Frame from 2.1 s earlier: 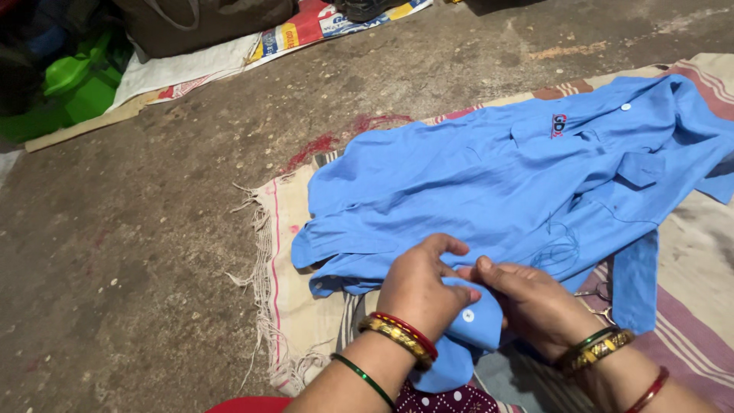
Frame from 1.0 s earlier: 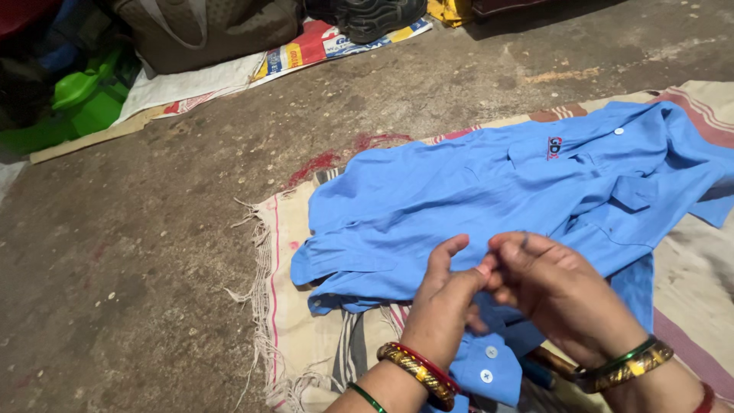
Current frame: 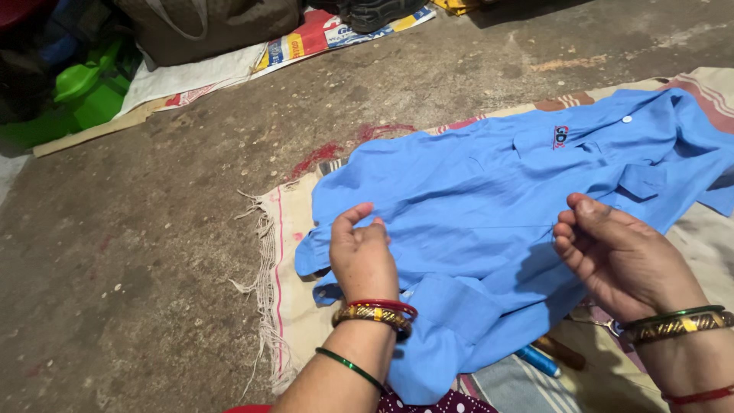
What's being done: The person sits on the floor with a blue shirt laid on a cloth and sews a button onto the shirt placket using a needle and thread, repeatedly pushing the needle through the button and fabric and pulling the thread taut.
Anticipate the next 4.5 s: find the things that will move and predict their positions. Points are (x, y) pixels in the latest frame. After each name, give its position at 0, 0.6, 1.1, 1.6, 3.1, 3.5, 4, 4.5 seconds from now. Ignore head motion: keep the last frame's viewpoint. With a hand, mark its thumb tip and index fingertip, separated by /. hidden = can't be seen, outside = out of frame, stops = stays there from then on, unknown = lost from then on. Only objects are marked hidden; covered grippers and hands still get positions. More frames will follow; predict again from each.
sewing needle with thread: (587, 203) (557, 212) (642, 194) (597, 197) hidden (505, 246) (521, 243) (554, 218)
left hand: (377, 218)/(369, 205) (384, 219)/(372, 194) (369, 234)/(355, 215) (404, 229)/(370, 198) (447, 260)/(439, 252) (467, 260)/(463, 258) (465, 279)/(452, 279) (465, 263)/(457, 258)
right hand: (585, 203)/(570, 203) (557, 215)/(544, 211) (629, 187)/(606, 185) (597, 201)/(584, 184) (570, 247)/(566, 244) (518, 257)/(508, 250) (533, 239)/(521, 238) (564, 227)/(551, 218)

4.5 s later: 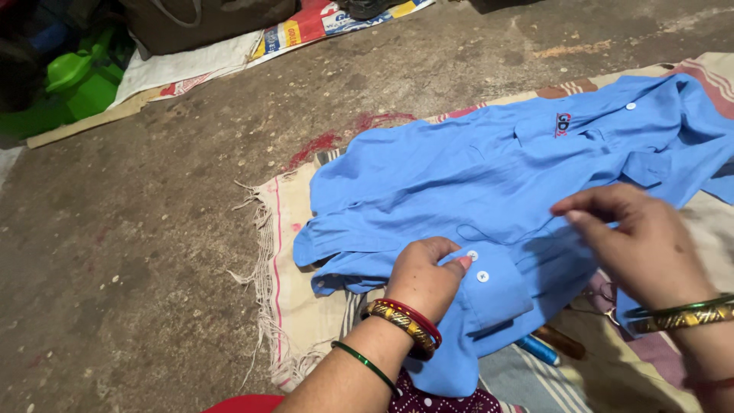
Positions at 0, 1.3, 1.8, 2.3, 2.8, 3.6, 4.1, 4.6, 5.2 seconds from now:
left hand: (469, 258)/(461, 253) (478, 262)/(477, 261) (481, 262)/(480, 264) (484, 266)/(483, 272) (478, 258)/(482, 259) (489, 260)/(491, 260) (488, 254)/(481, 251) (482, 262)/(466, 229) (488, 268)/(464, 238)
right hand: (569, 222)/(556, 213) (506, 264)/(494, 255) (507, 265)/(496, 255) (509, 269)/(500, 259) (500, 267)/(490, 250) (506, 267)/(498, 249) (507, 264)/(497, 248) (506, 265)/(497, 252) (509, 269)/(500, 256)

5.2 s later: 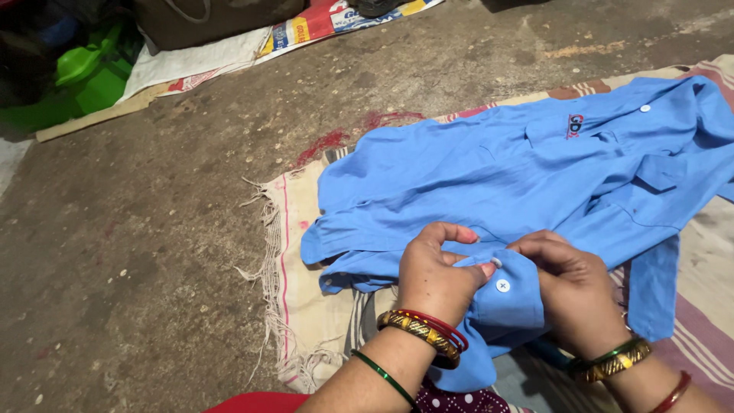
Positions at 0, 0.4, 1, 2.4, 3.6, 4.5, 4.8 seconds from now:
sewing needle with thread: hidden hidden hidden (641, 170) (529, 250) (527, 216) (514, 226)
left hand: (495, 270)/(470, 239) (493, 269)/(468, 240) (490, 262)/(464, 237) (453, 252)/(432, 231) (449, 238)/(427, 217) (460, 236)/(437, 216) (440, 238)/(418, 218)
right hand: (516, 270)/(506, 258) (515, 268)/(507, 258) (514, 262)/(515, 229) (634, 194)/(627, 195) (542, 254)/(538, 247) (545, 224)/(546, 219) (601, 236)/(612, 199)

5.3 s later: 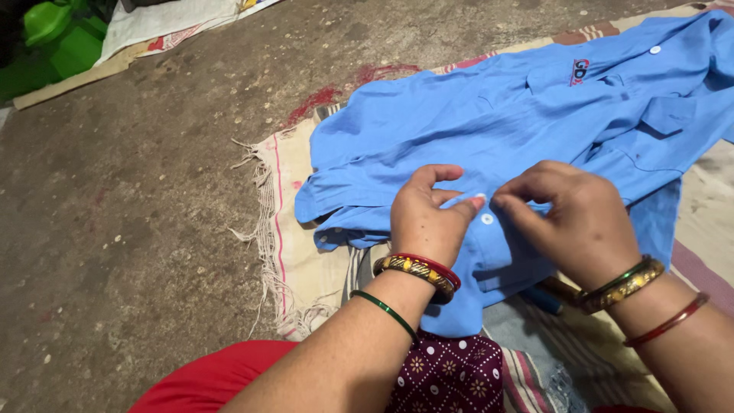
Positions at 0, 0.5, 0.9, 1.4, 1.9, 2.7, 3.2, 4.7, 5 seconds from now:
sewing needle with thread: (492, 202) (499, 185) (616, 144) (478, 219) (525, 186) (563, 135) (518, 154) stops
left hand: (479, 201)/(456, 175) (471, 205)/(447, 181) (455, 208)/(434, 183) (454, 208)/(434, 185) (474, 203)/(459, 179) (509, 150)/(493, 147) (505, 134)/(495, 121) (504, 156)/(493, 140) (506, 155)/(495, 139)
right hand: (504, 206)/(505, 200) (494, 226)/(500, 200) (602, 151)/(613, 151) (495, 215)/(481, 202) (535, 193)/(527, 188) (571, 144)/(568, 134) (542, 164)/(534, 154) (533, 174)/(530, 163) (536, 173)/(535, 163)

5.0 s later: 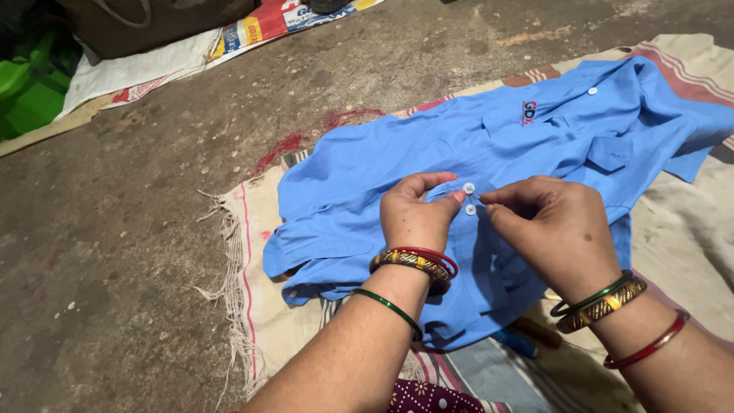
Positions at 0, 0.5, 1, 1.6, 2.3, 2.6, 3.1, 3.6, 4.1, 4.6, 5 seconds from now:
sewing needle with thread: (476, 198) (477, 198) (480, 194) (476, 203) (471, 215) (470, 217) (474, 217) (474, 216) (478, 219) (477, 218) (493, 207)
left hand: (465, 193)/(454, 178) (468, 193)/(457, 178) (467, 197)/(462, 177) (458, 199)/(451, 188) (455, 220)/(441, 195) (457, 221)/(441, 194) (458, 220)/(443, 191) (459, 218)/(441, 190) (465, 226)/(456, 194) (463, 226)/(445, 193) (471, 224)/(467, 192)
right hand: (493, 211)/(491, 200) (493, 212)/(492, 203) (498, 209)/(494, 200) (492, 217)/(487, 208) (484, 225)/(486, 218) (484, 227)/(485, 219) (486, 226)/(486, 218) (488, 226)/(487, 216) (490, 225)/(489, 217) (481, 219)/(499, 208) (501, 201)/(498, 212)

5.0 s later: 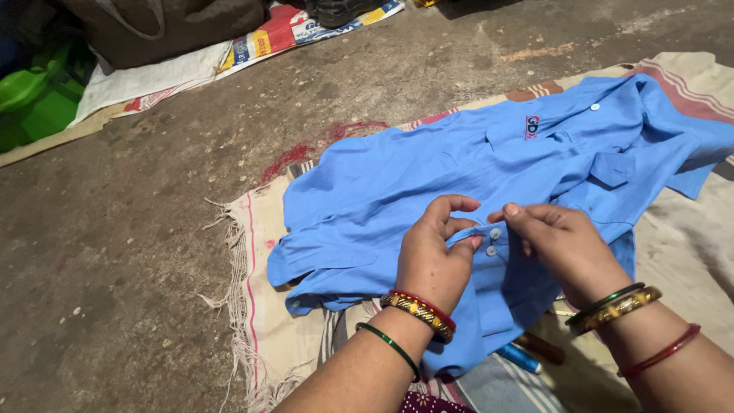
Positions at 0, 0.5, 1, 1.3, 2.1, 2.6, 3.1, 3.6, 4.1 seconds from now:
sewing needle with thread: (500, 219) (519, 206) (536, 195) (488, 239) (559, 196) (543, 199) (527, 202) (565, 204) (510, 227)
left hand: (478, 237)/(474, 205) (464, 248)/(465, 206) (452, 246)/(454, 210) (459, 252)/(464, 214) (455, 256)/(454, 251) (460, 271)/(448, 259) (458, 268)/(448, 256) (463, 274)/(447, 244) (466, 276)/(456, 243)
right hand: (507, 214)/(504, 225) (517, 219)/(509, 229) (539, 207)/(542, 194) (490, 245)/(478, 258) (567, 197)/(560, 204) (479, 234)/(488, 274) (531, 216)/(529, 208) (575, 210)/(581, 210) (519, 230)/(509, 236)

